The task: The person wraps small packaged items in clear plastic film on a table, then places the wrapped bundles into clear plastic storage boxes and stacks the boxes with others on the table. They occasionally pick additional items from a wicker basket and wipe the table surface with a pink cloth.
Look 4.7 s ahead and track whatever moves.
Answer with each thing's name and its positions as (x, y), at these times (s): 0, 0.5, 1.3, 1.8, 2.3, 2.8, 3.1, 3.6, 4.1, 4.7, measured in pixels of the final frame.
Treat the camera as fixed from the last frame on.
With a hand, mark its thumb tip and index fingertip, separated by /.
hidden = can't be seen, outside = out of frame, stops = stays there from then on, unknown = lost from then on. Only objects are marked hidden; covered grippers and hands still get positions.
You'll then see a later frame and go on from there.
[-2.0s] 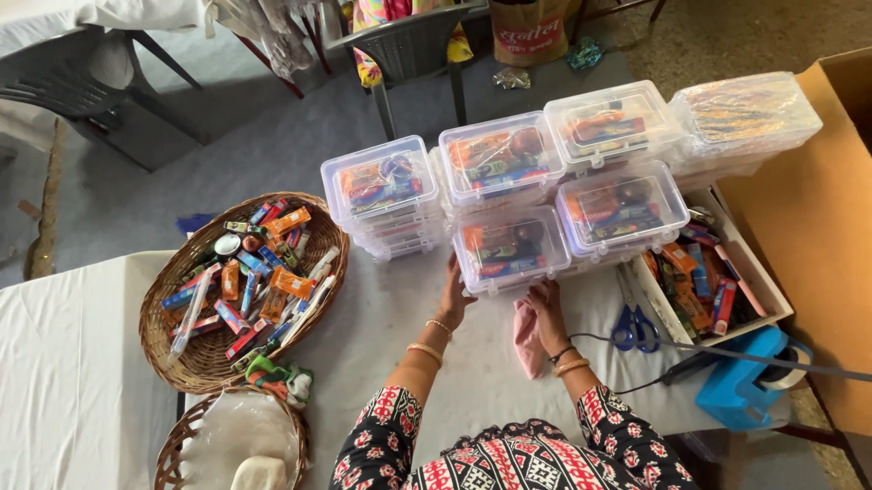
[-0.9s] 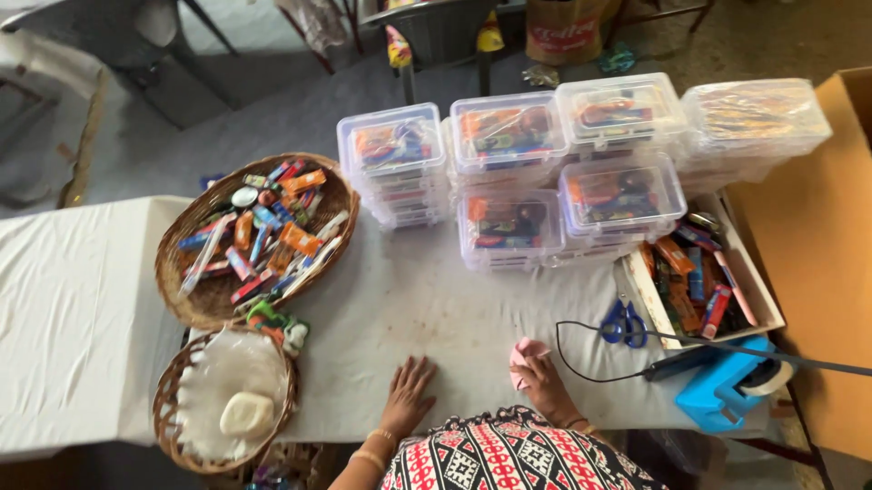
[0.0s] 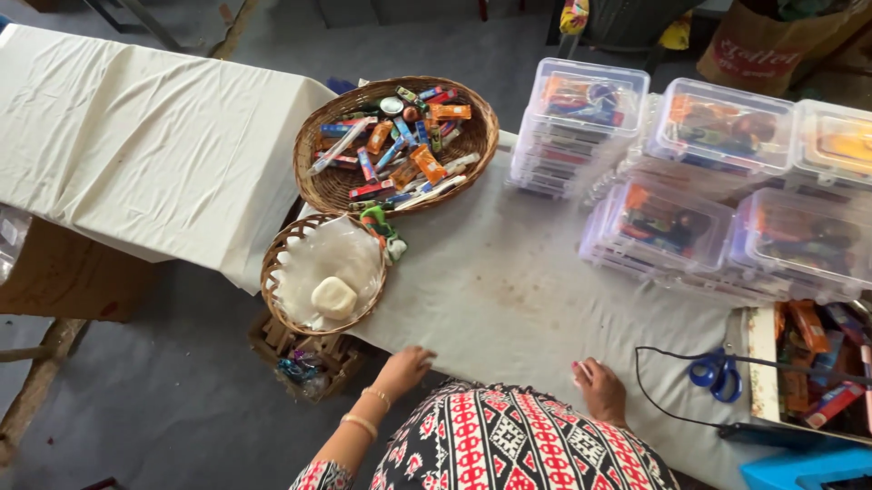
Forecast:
pink cloth: (582, 370) (574, 380) (578, 382) (579, 382) (581, 399) (581, 399) (582, 393) (582, 385) (583, 381) (530, 347)
small dark green bottle: hidden hidden hidden hidden hidden hidden hidden (390, 165) (449, 250) (514, 330)
left hand: (428, 369)/(433, 359) (392, 216)/(394, 213) (438, 177)/(433, 168) (439, 149)/(430, 128) (437, 130)/(429, 97) (431, 129)/(417, 120) (407, 138)/(393, 138) (401, 167)/(398, 166) (445, 230)/(450, 236) (519, 338)/(526, 325)
right hand: (572, 366)/(583, 372) (558, 383)/(578, 375) (564, 386)/(579, 379) (565, 387)/(579, 381) (566, 400)/(581, 397) (568, 401)/(581, 398) (565, 395)/(581, 392) (567, 388)/(580, 384) (564, 384)/(582, 379) (515, 347)/(522, 318)

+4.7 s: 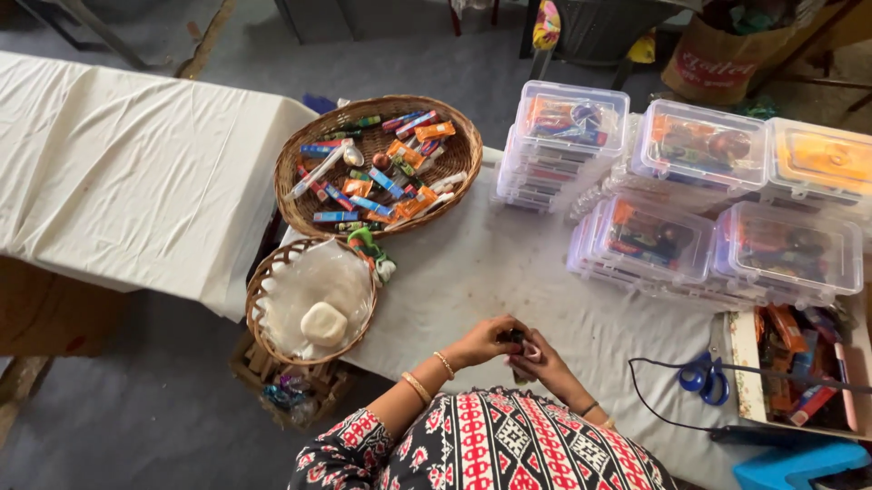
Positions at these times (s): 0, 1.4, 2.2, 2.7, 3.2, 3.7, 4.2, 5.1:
pink cloth: (529, 354) (552, 358) (577, 371) (577, 368) (575, 366) (573, 367) (580, 363) (563, 321)
small dark green bottle: (512, 338) (524, 354) (500, 301) stops
small orange packet: hidden (418, 196) (418, 196) (418, 196) (423, 202) (431, 198) (431, 211) hidden
left hand: (519, 347)/(525, 332) (505, 346)/(507, 339) (460, 270)/(459, 258) (422, 208)/(419, 189) (413, 211)/(409, 206) (428, 216)/(426, 199) (425, 226)/(430, 226) (571, 324)/(565, 286)
right hand: (515, 356)/(520, 325) (539, 346)/(539, 354) (561, 369)/(574, 360) (557, 368)/(573, 362) (558, 367)/(573, 361) (557, 366)/(572, 359) (568, 358)/(570, 352) (570, 307)/(544, 287)

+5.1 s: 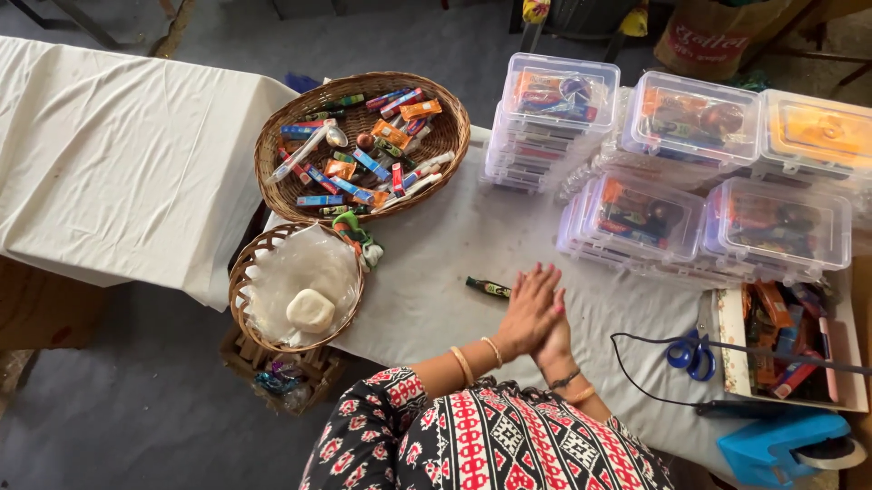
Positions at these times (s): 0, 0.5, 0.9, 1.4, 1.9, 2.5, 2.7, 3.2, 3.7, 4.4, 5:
pink cloth: (556, 308) (548, 269) (524, 291) (544, 298) (570, 344) (568, 343) (570, 342) (572, 342) (573, 336) (573, 344) (500, 347)
small round copper-lidded jar: (364, 140) (364, 140) (364, 140) (364, 140) (364, 140) (364, 140) (364, 140) (375, 147) (386, 154) (472, 311) (492, 314)
left hand: (564, 311)/(557, 273) (539, 284)/(549, 264) (509, 263)/(549, 264) (531, 317)/(533, 302) (547, 325)/(544, 315) (424, 206)/(428, 199) (392, 166)/(391, 154) (377, 155)/(374, 137) (393, 161)/(383, 137) (476, 309)/(481, 309) (507, 322)/(514, 324)
right hand: (563, 294)/(536, 275) (550, 268)/(553, 245) (516, 288)/(519, 254) (544, 290)/(538, 283) (564, 340)/(571, 326) (564, 341)/(571, 325) (566, 340)/(573, 325) (567, 343)/(576, 325) (569, 337)/(578, 320) (571, 343)/(578, 327) (489, 343)/(484, 320)

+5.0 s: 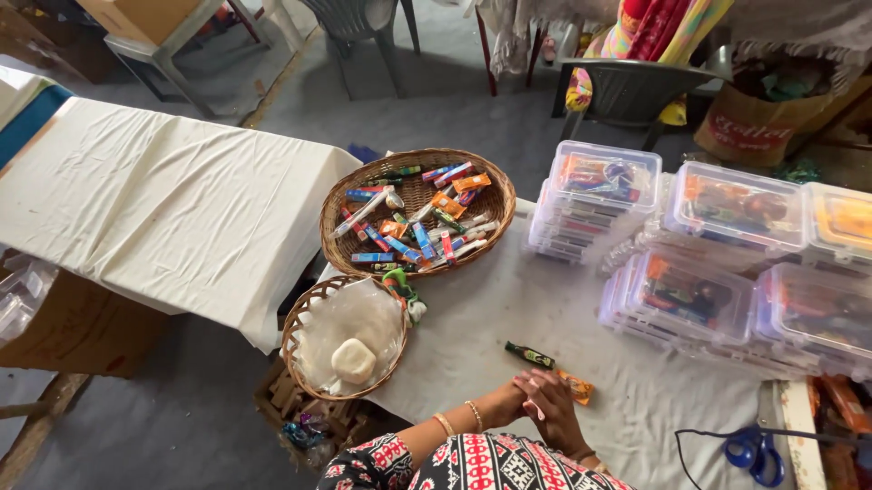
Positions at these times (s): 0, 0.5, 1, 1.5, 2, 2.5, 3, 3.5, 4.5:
pink cloth: (534, 407) (562, 382) (581, 400) (598, 424) (597, 419) (600, 417) (601, 414) (603, 413) (561, 388)
small round copper-lidded jar: (526, 373) (545, 378) (561, 354) (559, 347) (561, 336) stops
small red and blue toothpaste box: (447, 246) (447, 246) (447, 246) (447, 246) (447, 246) (447, 246) (447, 246) (439, 239) (513, 399)
left hand: (542, 384)/(548, 386) (555, 400)/(554, 371) (565, 361)/(564, 350) (548, 355)/(558, 337) (419, 264)/(422, 258) (401, 259)/(404, 245) (397, 240)/(397, 235) (434, 240)/(429, 232) (496, 386)/(499, 380)
right hand: (523, 401)/(519, 378) (576, 371)/(553, 360) (582, 388)/(575, 398) (583, 434)/(601, 417) (582, 430)/(601, 417) (584, 429)/(603, 420) (585, 430)/(606, 418) (585, 429)/(604, 419) (544, 398)/(559, 376)

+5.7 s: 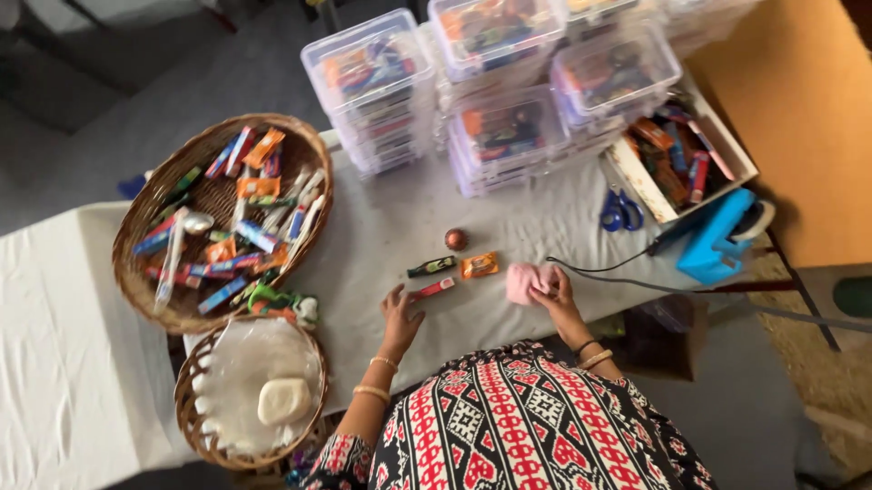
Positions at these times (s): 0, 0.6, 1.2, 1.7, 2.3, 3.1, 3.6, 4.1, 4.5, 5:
left hand: (423, 314)/(419, 293) (422, 315)/(404, 281) (423, 333)/(401, 300) (425, 337)/(410, 299) (431, 337)/(413, 300) (434, 336)/(413, 299) (437, 339)/(414, 304) (440, 371)/(415, 339) (441, 366)/(414, 338) (438, 356)/(413, 328)
right hand: (533, 290)/(555, 265) (636, 263)/(635, 263) (708, 161)/(721, 146) (723, 151)/(728, 143) (678, 137)/(693, 122) (655, 164)/(668, 134) (675, 110)/(677, 101) (650, 123)/(662, 93) (647, 120)/(669, 95) (660, 133)/(666, 128)

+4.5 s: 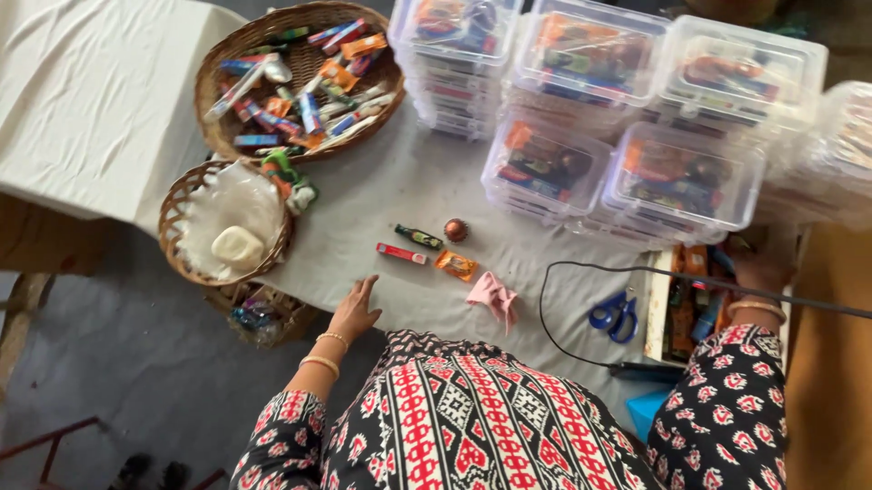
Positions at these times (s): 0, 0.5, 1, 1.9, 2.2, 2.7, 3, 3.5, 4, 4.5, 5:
pink cloth: (492, 295) (492, 295) (492, 295) (497, 279) (513, 287) (475, 276) (510, 293) (503, 297) (500, 298) (499, 292) (424, 286)
white rounded soap-like block: (237, 248) (237, 248) (237, 248) (237, 248) (237, 248) (237, 248) (237, 248) (237, 248) (237, 248) (242, 229) (195, 253)
left hand: (380, 312)/(375, 275) (384, 303)/(381, 267) (386, 301)/(385, 267) (379, 296)/(385, 277) (370, 297)/(377, 282) (355, 301)/(362, 293) (284, 240)/(284, 240) (270, 215)/(266, 199) (270, 218)/(263, 212) (276, 242)/(249, 213) (231, 258)/(192, 234)
right hand: (733, 241)/(776, 233) (730, 261)/(743, 261) (745, 294)/(748, 290) (478, 301)/(483, 285) (499, 300)/(500, 281) (465, 294)/(460, 277) (500, 312)/(507, 293) (497, 317)/(504, 295) (496, 317)/(503, 297) (497, 309)/(504, 288) (355, 264)/(348, 250)

